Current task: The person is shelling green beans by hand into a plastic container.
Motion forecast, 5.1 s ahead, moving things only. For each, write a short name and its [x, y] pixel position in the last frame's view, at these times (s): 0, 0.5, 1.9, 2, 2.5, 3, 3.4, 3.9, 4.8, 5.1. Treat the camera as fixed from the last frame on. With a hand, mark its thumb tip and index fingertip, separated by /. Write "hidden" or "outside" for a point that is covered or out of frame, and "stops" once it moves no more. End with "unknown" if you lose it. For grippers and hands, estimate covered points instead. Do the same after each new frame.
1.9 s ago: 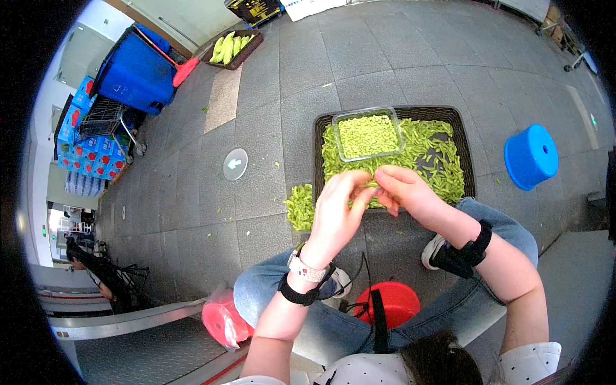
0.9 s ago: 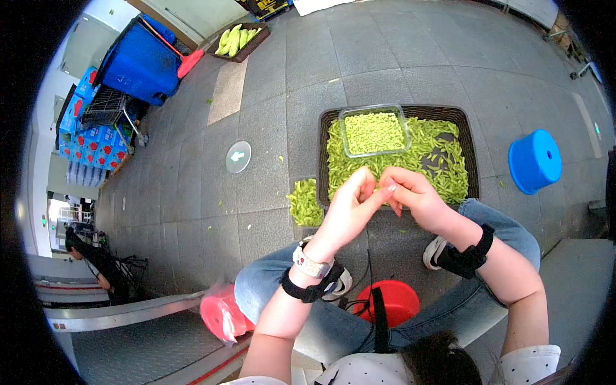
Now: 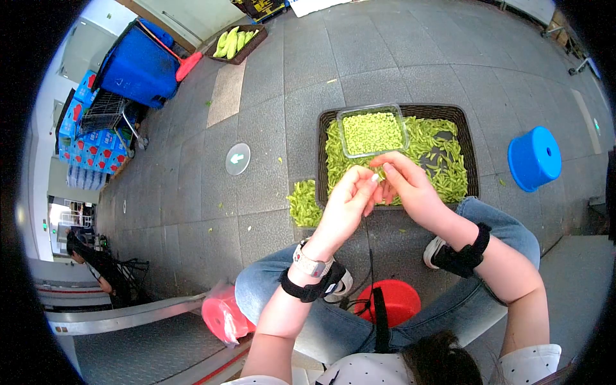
green bean pod: [380, 173] [372, 178] [381, 197] [382, 198] [401, 162] [431, 119] [391, 162] [373, 170] [369, 171] [371, 178]
left hand: [373, 178]/[377, 184] [361, 168]/[364, 175] [378, 188]/[371, 197] [378, 188]/[372, 198] [363, 170]/[367, 176] [379, 105]/[389, 121] [390, 168]/[390, 182] [364, 173]/[372, 177] [366, 177]/[373, 175] [371, 184]/[379, 182]
right hand: [385, 167]/[375, 172] [377, 180]/[380, 180] [380, 190]/[379, 195] [379, 188]/[378, 196] [401, 161]/[403, 167] [432, 116]/[428, 122] [389, 156]/[391, 160] [379, 163]/[377, 163] [378, 176]/[374, 167] [377, 174]/[371, 174]

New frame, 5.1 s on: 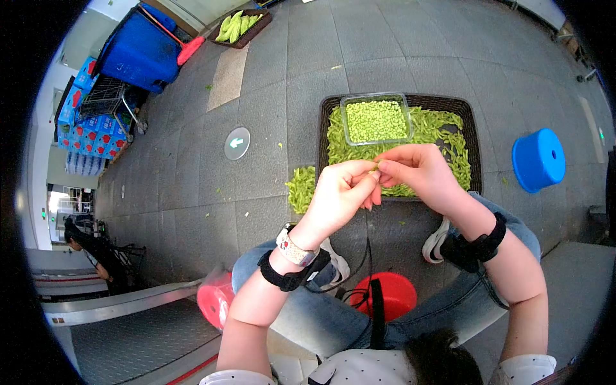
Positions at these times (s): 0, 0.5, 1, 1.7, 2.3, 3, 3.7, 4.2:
green bean pod: [376, 167] [381, 172] [380, 160] [378, 162] [379, 161] [390, 161] [402, 145] [348, 113]
left hand: [376, 174]/[385, 173] [372, 178]/[382, 177] [375, 165]/[380, 166] [370, 164]/[380, 168] [376, 166]/[380, 163] [386, 165]/[392, 167] [391, 148]/[397, 154] [348, 117]/[353, 108]
right hand: [383, 164]/[377, 163] [386, 153]/[380, 165] [386, 155]/[379, 158] [385, 166]/[381, 156] [385, 153]/[377, 146] [398, 158]/[395, 157] [420, 136]/[418, 139] [411, 122]/[407, 108]

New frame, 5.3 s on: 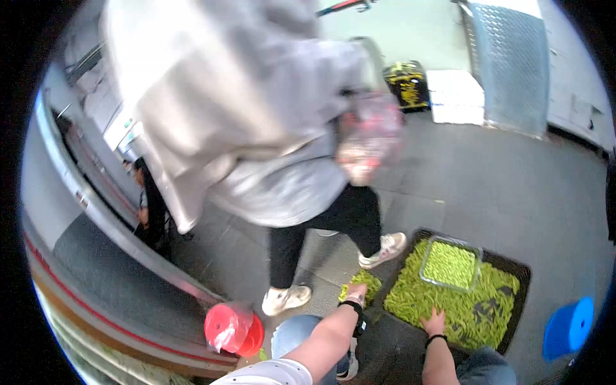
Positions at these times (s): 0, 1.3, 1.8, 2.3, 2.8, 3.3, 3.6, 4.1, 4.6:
small clear plastic bag with dark item: hidden hidden hidden hidden [124, 187] [124, 187] [124, 187] [237, 129] [359, 277]

